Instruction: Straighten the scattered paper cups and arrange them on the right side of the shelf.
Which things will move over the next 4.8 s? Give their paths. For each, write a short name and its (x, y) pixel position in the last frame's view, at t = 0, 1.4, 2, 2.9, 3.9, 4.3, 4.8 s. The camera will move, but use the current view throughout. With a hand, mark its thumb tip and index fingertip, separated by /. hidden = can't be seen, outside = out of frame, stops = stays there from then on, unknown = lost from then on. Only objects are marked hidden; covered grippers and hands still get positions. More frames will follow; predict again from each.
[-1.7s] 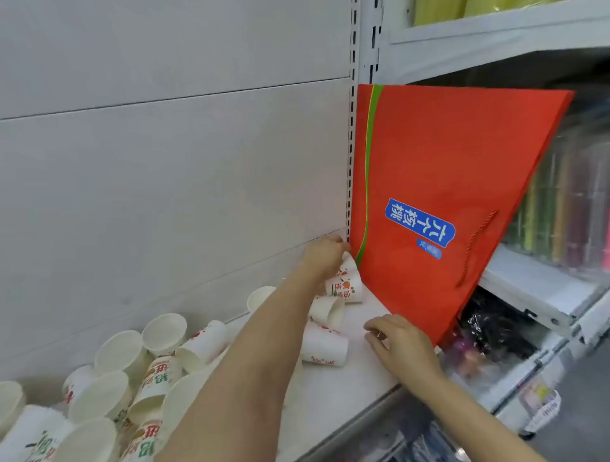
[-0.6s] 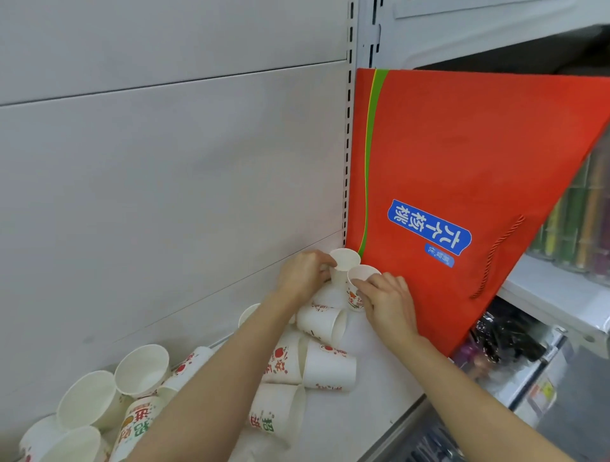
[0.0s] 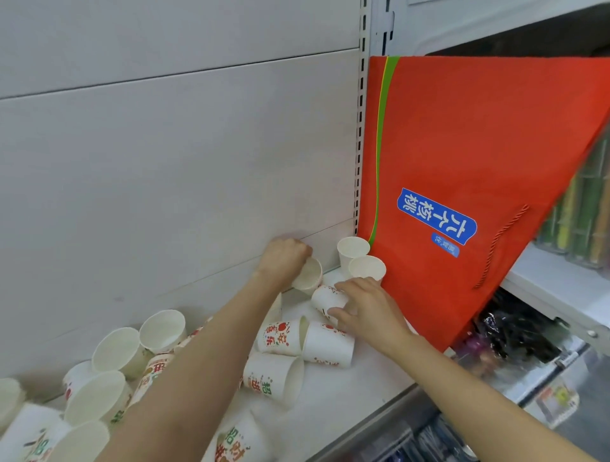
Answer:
white printed paper cup: (331, 302) (380, 309) stops
white printed paper cup: (307, 275) (322, 269) stops
white printed paper cup: (272, 307) (269, 298) (296, 281) stops
white printed paper cup: (329, 344) (326, 346) (343, 338) (352, 328) stops
white printed paper cup: (282, 336) (282, 336) (288, 323) (269, 308) (264, 323) stops
white printed paper cup: (274, 377) (274, 377) (274, 377) (272, 382) (312, 306) (319, 302) (319, 302)
white printed paper cup: hidden (239, 367) (239, 367) hidden (243, 370) (275, 355) (282, 354)
white printed paper cup: (195, 335) (195, 335) (195, 335) (195, 335) (195, 335) (195, 335) (210, 344)
left hand: (298, 253)/(302, 257) (278, 311)/(262, 276) (289, 330)/(294, 303) (285, 325)/(255, 287) (240, 397)/(219, 352) (266, 382)/(258, 317) (202, 336)/(215, 313)
right hand: (331, 306)/(335, 282) (325, 346)/(334, 308) (330, 348)/(350, 303) (275, 399)/(295, 387) (328, 337)/(318, 335) (290, 364)/(292, 330) (275, 376)/(290, 321)

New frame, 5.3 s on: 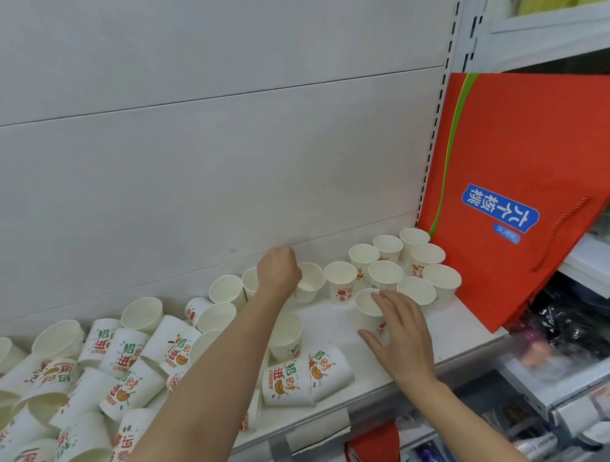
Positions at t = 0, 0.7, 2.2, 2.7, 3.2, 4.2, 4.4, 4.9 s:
white printed paper cup: (372, 308) (442, 323) (449, 313) stops
white printed paper cup: (308, 282) (328, 296) (382, 306) stops
white printed paper cup: (285, 335) (285, 335) (312, 286) stops
white printed paper cup: (329, 370) (329, 370) (326, 368) (324, 343) (339, 303) (344, 298) stops
white printed paper cup: (287, 382) (287, 382) (287, 382) (297, 374) (300, 333) (310, 328) stops
white printed paper cup: (252, 281) (252, 281) (252, 281) (252, 281) (252, 281) (262, 281) (262, 281) (278, 279)
white printed paper cup: (252, 318) (252, 318) (252, 318) (252, 318) (252, 318) (261, 315) (261, 325) (277, 317)
white printed paper cup: (211, 352) (211, 352) (211, 352) (211, 352) (211, 352) hidden hidden (211, 324)
left hand: (286, 272)/(291, 268) (339, 312)/(321, 280) (323, 288)/(305, 267) (326, 351)/(306, 300) (313, 347)/(290, 300) (250, 312)/(250, 316) (251, 322)/(243, 326) (261, 298)/(258, 303)
right hand: (360, 329)/(376, 294) (441, 337)/(438, 328) (335, 359)/(336, 359) (335, 339)/(332, 335) (340, 313)/(339, 309) (278, 291)/(275, 287) (275, 288)/(265, 288) (281, 275)/(277, 276)

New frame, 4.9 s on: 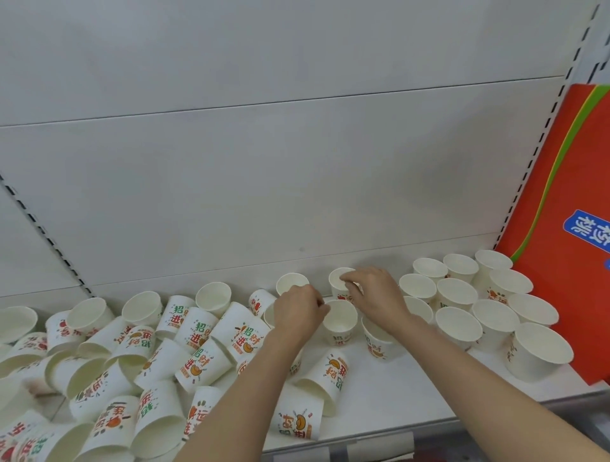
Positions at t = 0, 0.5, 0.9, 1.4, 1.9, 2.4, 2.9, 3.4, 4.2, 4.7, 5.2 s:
white printed paper cup: (276, 317) (289, 349) (290, 347) (356, 365) (443, 365) stops
white printed paper cup: (325, 379) (325, 379) (323, 406) (442, 392) (443, 373) (440, 366) stops
white printed paper cup: (295, 412) (295, 412) (295, 412) (295, 412) (295, 412) (312, 403) (329, 357) (331, 344) (377, 347) stops
white printed paper cup: (282, 313) (282, 313) (282, 313) (282, 313) (282, 313) (282, 313) (288, 317) (314, 316) (319, 329) stops
white printed paper cup: (292, 284) (292, 284) (292, 284) (292, 284) (292, 284) (292, 284) (292, 284) (306, 286) hidden hidden (307, 291)
white printed paper cup: (261, 302) (261, 302) (261, 302) (261, 302) (261, 302) (261, 302) (261, 302) (261, 302) (296, 329) (286, 297) (336, 322)
white printed paper cup: hidden hidden hidden (257, 405) (257, 405) (257, 405) (257, 405) (257, 405) (269, 412) (263, 386) (278, 361)
left hand: (326, 300)/(322, 304) (304, 339)/(298, 338) (308, 356)/(272, 314) (371, 368)/(346, 323) (375, 392)/(346, 330) (296, 422)/(310, 361) (285, 345)/(280, 310) (307, 334)/(304, 336) (275, 421)/(293, 375) (268, 399)/(283, 352) (285, 375)/(275, 327)
right hand: (349, 280)/(343, 280) (347, 322)/(342, 323) (337, 401)/(307, 358) (414, 391)/(437, 344) (423, 383)/(458, 335) (314, 430)/(319, 377) (311, 396)/(342, 349) (320, 365)/(320, 340) (292, 311)/(274, 291) (280, 307)/(287, 277) (313, 356)/(337, 324)

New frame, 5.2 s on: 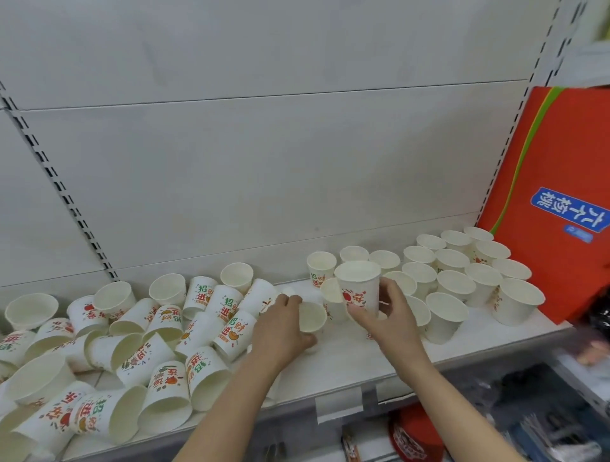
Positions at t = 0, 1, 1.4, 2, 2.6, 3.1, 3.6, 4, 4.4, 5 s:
white printed paper cup: (444, 316) (483, 315) (489, 313) (485, 315) (485, 315) (485, 315) (485, 315) (485, 315) (485, 315) hidden
white printed paper cup: (358, 285) (375, 298) (375, 298) (375, 298) (375, 298) (375, 298) hidden hidden hidden hidden
white printed paper cup: (310, 321) (368, 322) (370, 327) (363, 324) (369, 329) stops
white printed paper cup: (282, 308) (282, 308) (282, 308) (302, 283) (285, 284) (285, 284) (285, 284) (285, 284) (285, 284) hidden
white printed paper cup: (263, 371) (263, 371) (263, 371) (263, 371) (263, 371) (272, 364) (317, 307) (313, 299) (320, 305) (320, 305)
white printed paper cup: (257, 297) (257, 297) (257, 297) (257, 297) (271, 296) (264, 310) (278, 296) (275, 299) (275, 299) hidden
white printed paper cup: hidden hidden hidden hidden hidden (240, 338) (247, 328) (252, 320) (268, 331) (279, 334)
left hand: (317, 333)/(302, 295) (380, 337)/(358, 292) (354, 317)/(326, 284) (306, 288)/(297, 285) (276, 300)/(271, 279) (266, 300)/(264, 297) (291, 312)/(287, 287) (266, 334)/(254, 296) (238, 336)/(239, 293) (239, 304)/(224, 283)
right hand: (348, 307)/(366, 280) (473, 324)/(512, 296) (489, 319)/(512, 293) (362, 334)/(359, 326) (283, 345)/(291, 324) (281, 348)/(280, 347) (318, 321)/(316, 317) (289, 312)/(290, 305) (268, 328)/(270, 331) (252, 287)/(246, 272)

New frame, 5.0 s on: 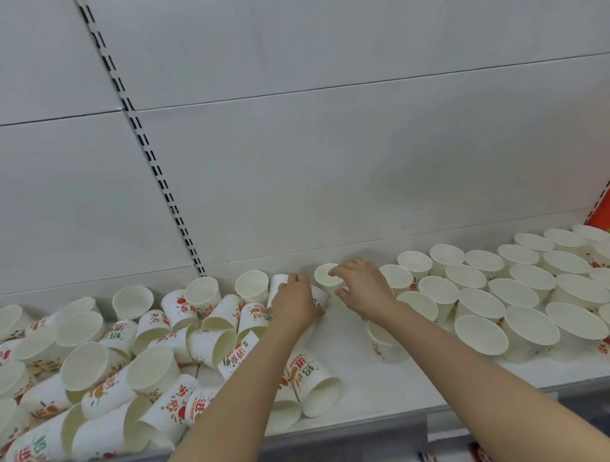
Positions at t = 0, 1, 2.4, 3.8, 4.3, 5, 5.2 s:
white printed paper cup: (279, 289) (291, 288) stops
white printed paper cup: (313, 300) (290, 336) (301, 315) (308, 321) stops
white printed paper cup: (314, 383) (314, 383) (322, 360) (348, 318) stops
white printed paper cup: (282, 405) (282, 405) (282, 405) (328, 351) (408, 345) (404, 340) (404, 340)
white printed paper cup: hidden hidden (234, 359) (247, 342) (338, 368) stops
white printed paper cup: hidden hidden hidden (263, 333) (263, 333) (276, 322) (280, 324)
left hand: (323, 304)/(305, 281) (294, 285)/(298, 273) (314, 319)/(285, 296) (267, 346)/(245, 310) (359, 397)/(333, 332) (281, 335)/(259, 305) (288, 338)/(270, 306)
right hand: (338, 287)/(330, 271) (345, 298)/(339, 295) (314, 386)/(334, 347) (292, 383)/(328, 347) (381, 381)/(406, 344) (342, 399)/(350, 350) (336, 400)/(341, 353)

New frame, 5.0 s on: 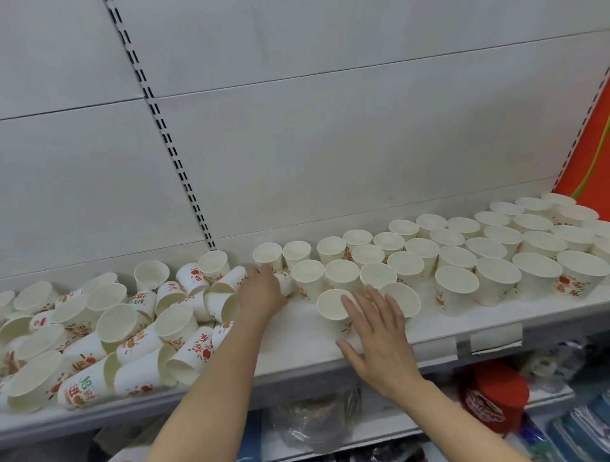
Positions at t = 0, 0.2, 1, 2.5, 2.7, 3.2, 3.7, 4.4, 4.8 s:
white printed paper cup: (335, 311) (334, 309) hidden (272, 310) (250, 299) (258, 311) (258, 311) (263, 314) (265, 309)
white printed paper cup: (223, 335) (225, 336) (230, 337) (232, 278) stops
white printed paper cup: (230, 280) (230, 280) (230, 280) (230, 280) (230, 280) (209, 301) (225, 303) (220, 310) (220, 310)
white printed paper cup: hidden hidden hidden hidden hidden (184, 298) (202, 297) (223, 290) (195, 295)
left hand: (286, 297)/(265, 272) (293, 297)/(275, 271) (246, 356)/(250, 301) (235, 269)/(234, 276) (206, 277)/(206, 271) (190, 301)/(192, 287) (217, 302)/(215, 290) (234, 298)/(222, 270) (213, 314)/(207, 275)
right hand: (341, 336)/(347, 297) (335, 338)/(339, 301) (312, 325)/(321, 293) (273, 325)/(291, 290) (238, 311)/(246, 295) (223, 297)/(228, 305) (235, 313)/(236, 312) (295, 345)/(277, 300) (286, 331)/(282, 296)

